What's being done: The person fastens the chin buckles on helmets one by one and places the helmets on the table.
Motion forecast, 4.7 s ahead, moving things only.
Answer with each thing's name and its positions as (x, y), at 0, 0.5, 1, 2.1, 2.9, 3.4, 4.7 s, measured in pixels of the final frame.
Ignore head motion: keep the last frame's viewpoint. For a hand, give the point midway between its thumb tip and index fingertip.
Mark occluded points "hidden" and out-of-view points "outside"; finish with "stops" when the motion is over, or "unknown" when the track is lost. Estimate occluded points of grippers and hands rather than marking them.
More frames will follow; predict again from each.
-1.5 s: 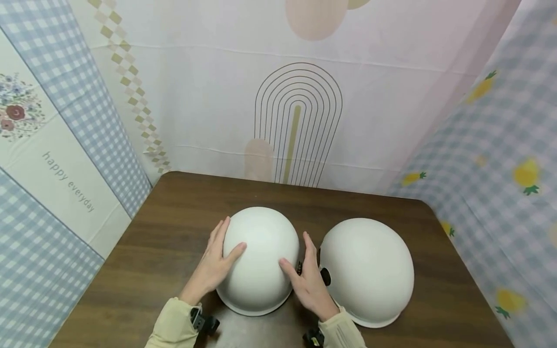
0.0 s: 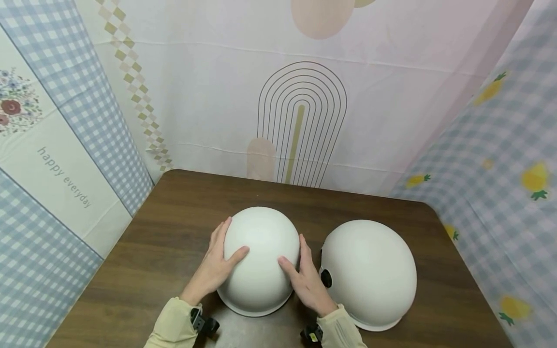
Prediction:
left hand: (241, 232) (239, 230) (235, 228) (228, 227) (229, 225) (230, 227) (224, 229)
right hand: (293, 243) (292, 241) (288, 240) (280, 236) (280, 232) (278, 231) (272, 229)

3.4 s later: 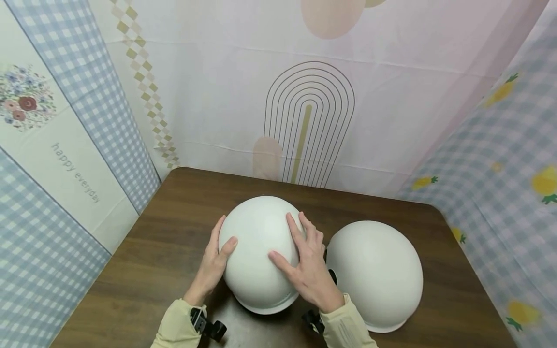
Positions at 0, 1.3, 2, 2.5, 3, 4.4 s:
left hand: (233, 227) (227, 228) (224, 231) (223, 233) (216, 228) (228, 229)
right hand: (281, 233) (275, 231) (274, 230) (273, 229) (273, 228) (271, 225)

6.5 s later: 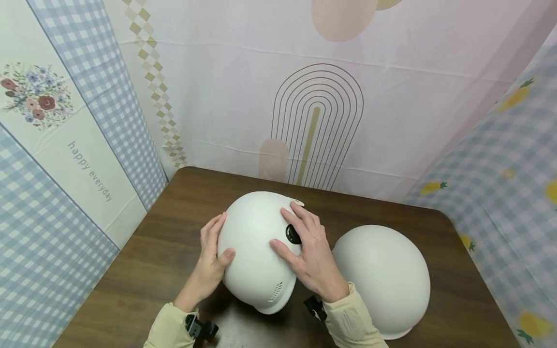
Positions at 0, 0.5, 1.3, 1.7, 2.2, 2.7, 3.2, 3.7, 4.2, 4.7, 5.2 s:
white helmet with chin strap: (261, 251) (260, 251) (257, 252) (259, 252) (257, 252) (256, 251) (254, 250) (253, 251) (246, 250) stops
left hand: (233, 230) (230, 231) (227, 232) (251, 227) (278, 231) (278, 231) (274, 231) (275, 234) (266, 234) unknown
right hand: (278, 226) (277, 225) (273, 226) (273, 227) (280, 221) (286, 220) (285, 223) (287, 227) (276, 243) (270, 263) (268, 267)

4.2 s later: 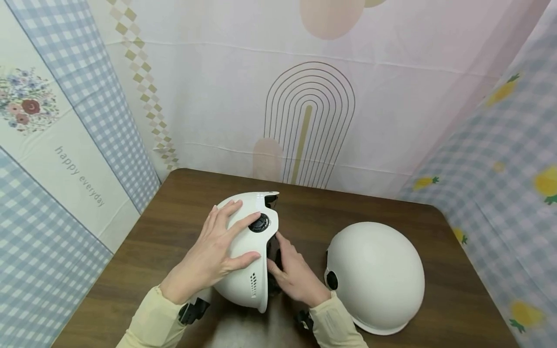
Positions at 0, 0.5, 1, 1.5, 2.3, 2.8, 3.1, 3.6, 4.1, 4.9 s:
white helmet with chin strap: (242, 250) (241, 251) (240, 252) (244, 253) (249, 256) stops
right hand: (272, 242) (267, 262) (264, 266) (265, 267) (265, 268) (264, 266) (269, 264) (271, 263) (274, 260) (276, 260)

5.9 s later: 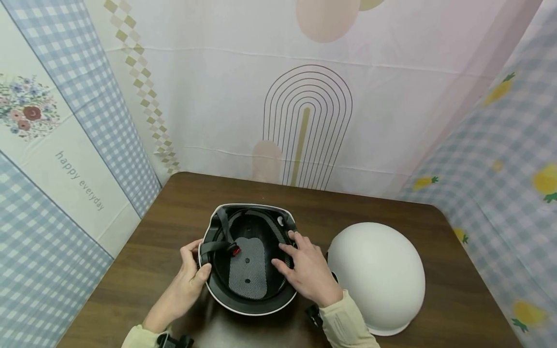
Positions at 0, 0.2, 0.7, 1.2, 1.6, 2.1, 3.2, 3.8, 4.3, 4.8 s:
left hand: (210, 251) (208, 253) (210, 255) (208, 254) (208, 254) (208, 253) (233, 241) (232, 245) (235, 246) (223, 249)
right hand: (278, 253) (278, 251) (280, 248) (281, 246) (281, 245) (284, 238) (315, 236) (306, 278) (297, 275) (296, 297)

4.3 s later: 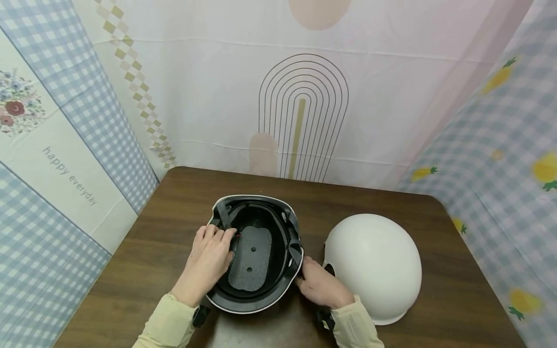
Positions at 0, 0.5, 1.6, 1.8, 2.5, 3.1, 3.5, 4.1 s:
white helmet with chin strap: (253, 252) (247, 255) stops
left hand: (234, 241) (223, 243) (228, 245) (227, 245) (232, 237) stops
right hand: (297, 267) (296, 288) (300, 273) (305, 268) (356, 229) (430, 234) (445, 234) (328, 226)

